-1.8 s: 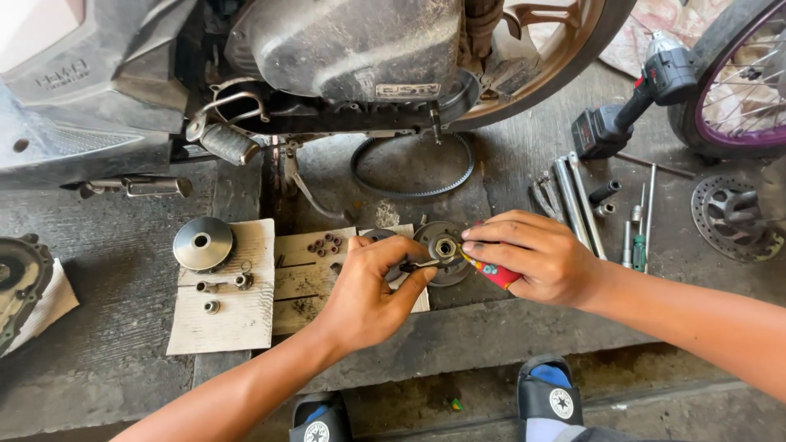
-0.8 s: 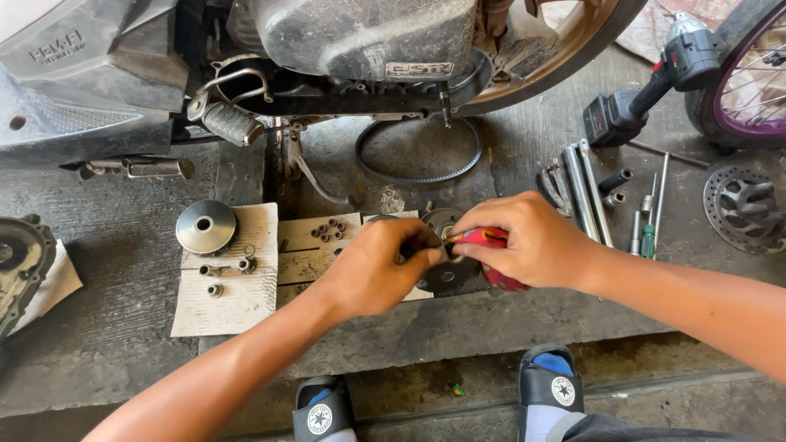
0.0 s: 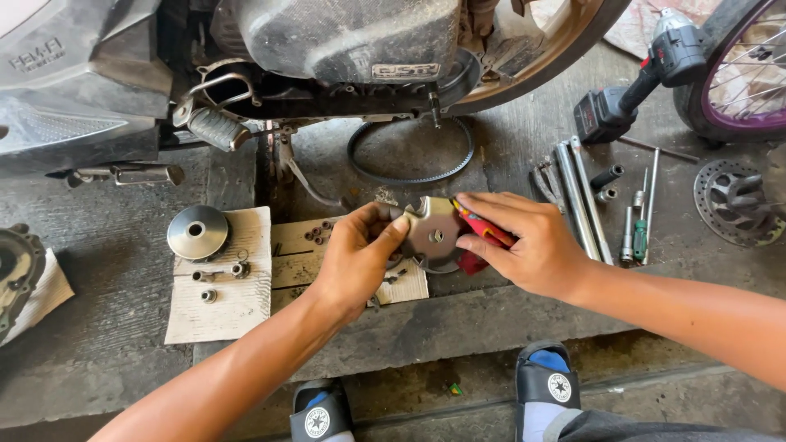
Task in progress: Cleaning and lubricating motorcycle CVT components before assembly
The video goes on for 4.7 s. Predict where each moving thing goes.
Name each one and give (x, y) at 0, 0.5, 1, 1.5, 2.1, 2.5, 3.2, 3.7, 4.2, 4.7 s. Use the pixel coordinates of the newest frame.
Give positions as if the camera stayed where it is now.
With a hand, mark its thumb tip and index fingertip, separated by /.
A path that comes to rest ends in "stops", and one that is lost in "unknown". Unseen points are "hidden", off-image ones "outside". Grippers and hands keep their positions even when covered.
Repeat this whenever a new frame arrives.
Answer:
metal variator ramp plate: (434, 232) (414, 233) (415, 213) (414, 231) (414, 227) (434, 237) (437, 243) (493, 230) (670, 265) (643, 307)
red patterned cloth: (480, 236) (461, 200) (461, 191) (468, 177) (461, 197) (481, 276) (450, 304) (475, 292) (520, 284) (507, 289)
left hand: (405, 224)/(411, 226) (397, 221)/(403, 227) (397, 212)/(401, 220) (404, 221)/(408, 228) (407, 232)/(408, 237) (404, 237)/(408, 239) (434, 262)/(430, 257) (484, 270)/(467, 230) (515, 279)/(526, 255) (502, 282)/(502, 259)
right hand: (460, 238)/(458, 201) (431, 274)/(421, 250) (432, 259)/(427, 243) (436, 241)/(428, 227) (439, 252)/(424, 238) (440, 248)/(431, 223) (446, 281)/(424, 222) (492, 260)/(474, 198) (643, 291)/(666, 243) (630, 331)/(644, 296)

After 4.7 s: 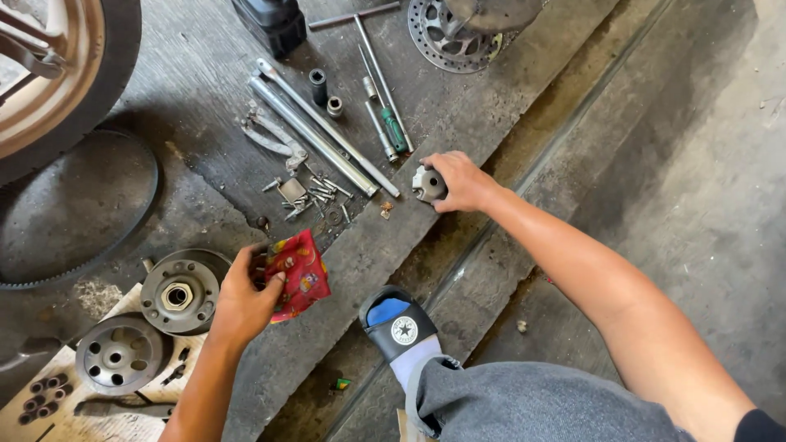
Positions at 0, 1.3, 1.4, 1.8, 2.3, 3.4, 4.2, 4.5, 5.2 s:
metal variator ramp plate: (430, 183) (383, 235) stops
red patterned cloth: (295, 275) (226, 254) (212, 272) (176, 396) (182, 408) (194, 390) (178, 404) stops
worn paint brush: (125, 409) (125, 409) (125, 409) (125, 409) (125, 409) (125, 409) (122, 416) (112, 429) (10, 432)
small black slider piece: (183, 354) hidden hidden hidden (186, 367) (31, 427) outside outside outside
left hand: (281, 276)/(271, 248) (108, 398)/(97, 410) (94, 422)/(98, 428) (210, 367)/(208, 366) (191, 385)/(191, 375) outside outside outside outside
right hand: (438, 206)/(429, 167) (282, 205)/(226, 168) (244, 222)/(241, 203) (222, 332)/(222, 316) (225, 348)/(228, 332) (205, 342)/(211, 331) (172, 405)/(161, 384) (152, 424)/(164, 387) (122, 352)/(105, 348)

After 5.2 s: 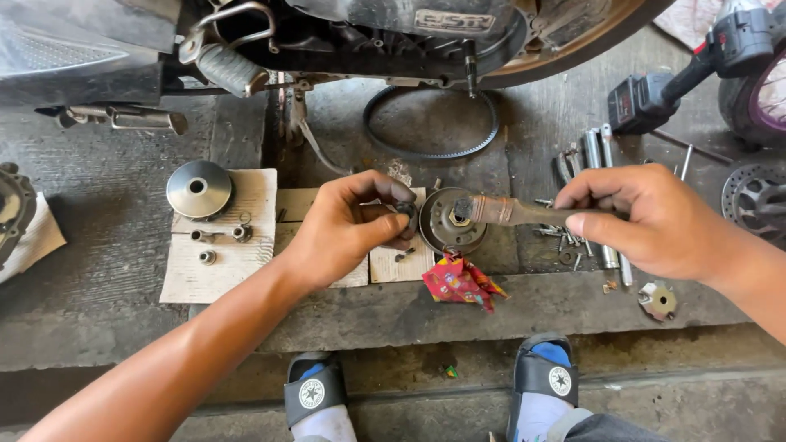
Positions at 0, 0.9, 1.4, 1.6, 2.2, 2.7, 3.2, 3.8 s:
small black slider piece: (407, 211) (428, 232) (433, 233) stops
left hand: (401, 222)/(408, 203) (420, 249)/(413, 180) (425, 248)/(420, 181) (424, 250)/(422, 182) (424, 249)/(424, 182) (426, 245)/(433, 226) (425, 246)/(433, 228) (428, 246)/(430, 232)
right hand: (579, 226)/(559, 216) (565, 246)/(557, 227) (576, 236)/(568, 221) (577, 235)/(565, 222) (576, 233)/(566, 217) (576, 235)/(563, 216) (578, 232)/(570, 218) (571, 233)/(559, 220)

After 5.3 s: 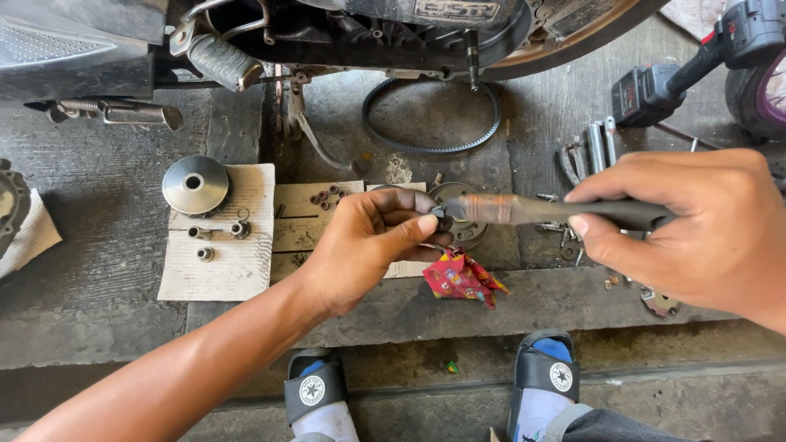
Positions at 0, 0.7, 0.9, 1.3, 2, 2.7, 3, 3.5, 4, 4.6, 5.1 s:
worn paint brush: (553, 212) (543, 226) (545, 206) (541, 215) (546, 211) (527, 236) (521, 237) (511, 230) (561, 217) (561, 215) (546, 222)
small black slider piece: (441, 217) (436, 210) (436, 208) (438, 214) (444, 228) (427, 239) (429, 241) (425, 235) (363, 256) (355, 261) hidden
left hand: (428, 226)/(436, 212) (426, 217)/(435, 210) (428, 218)/(431, 209) (430, 221)/(435, 213) (437, 240)/(436, 223) (423, 251)/(431, 220) (426, 253)/(411, 201) (423, 242)/(408, 195) (355, 263)/(360, 263) (342, 258)/(333, 260) (387, 264)/(387, 263)
right hand: (591, 226)/(580, 198) (576, 235)/(564, 211) (581, 220)/(572, 192) (567, 232)/(562, 207) (587, 217)/(578, 195) (570, 239)/(561, 222) (569, 233)/(553, 225) (557, 226)/(539, 219) (583, 225)/(570, 201) (589, 221)/(576, 198) (572, 231)/(557, 208)

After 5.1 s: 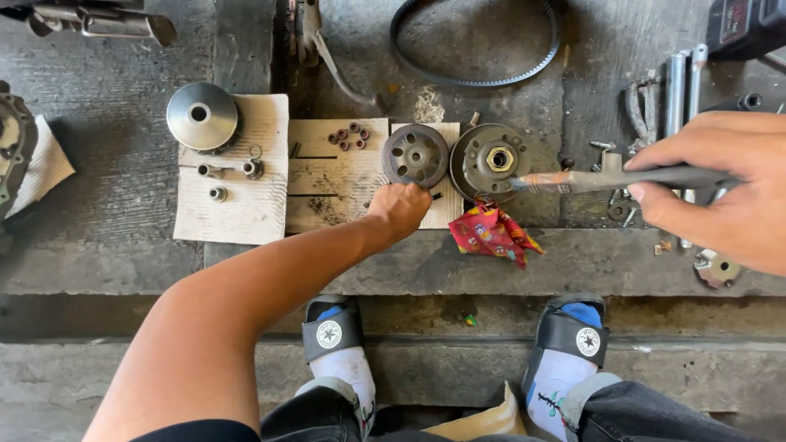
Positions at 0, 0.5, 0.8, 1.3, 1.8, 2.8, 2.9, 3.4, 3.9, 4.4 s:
worn paint brush: (618, 179) (623, 186) (629, 194) (618, 225) (621, 216) (604, 221) (608, 217) (602, 220) (620, 218) (620, 207)
small black slider piece: (430, 201) (433, 200) (466, 201) (480, 220) (483, 205) (474, 205) (478, 205) (474, 203) (472, 198) (481, 196)
left hand: (409, 207)/(409, 206) (425, 213)/(426, 191) (452, 214)/(460, 186) (476, 238)/(485, 209) (470, 227)/(475, 198) (470, 226)/(476, 191) (468, 223)/(476, 193) (465, 221)/(477, 188) (461, 213)/(470, 183) (470, 219)/(479, 191)
right hand: (650, 194)/(638, 163) (656, 191)/(645, 173) (674, 207)/(667, 178) (681, 238)/(672, 216) (686, 225)/(674, 212) (673, 225)/(656, 220) (675, 226)/(662, 218) (664, 221)/(657, 213) (691, 220)/(684, 198) (686, 211)/(674, 202)

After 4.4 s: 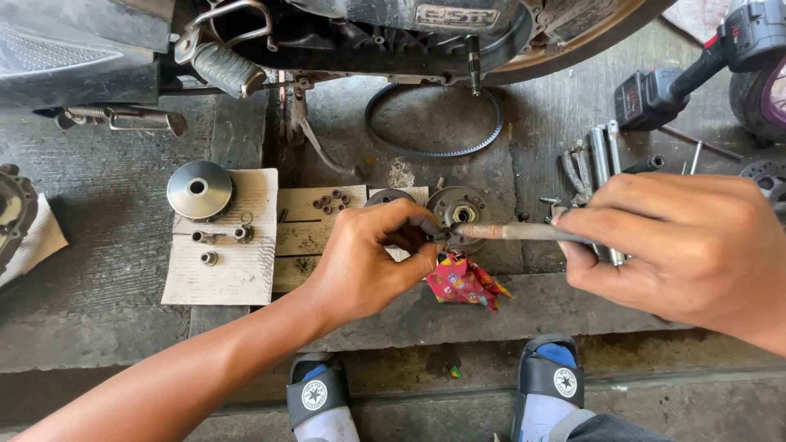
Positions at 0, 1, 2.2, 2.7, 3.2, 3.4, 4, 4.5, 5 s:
small black slider piece: (440, 237) (442, 242) (443, 237) (442, 234) (439, 234) (440, 234) (438, 228) (437, 226) (425, 215)
left hand: (431, 254)/(436, 231) (441, 255)/(439, 237) (431, 247)/(437, 225) (429, 245)/(435, 226) (427, 245)/(436, 223) (430, 245)/(437, 224) (434, 240)/(441, 220) (432, 238)/(436, 226) (424, 230)/(423, 220)
right hand: (581, 231)/(567, 224) (590, 245)/(576, 224) (580, 229)/(565, 222) (579, 230)/(568, 219) (574, 227)/(563, 219) (578, 229)/(567, 220) (578, 229)/(566, 217) (582, 225)/(572, 214) (576, 229)/(558, 206)

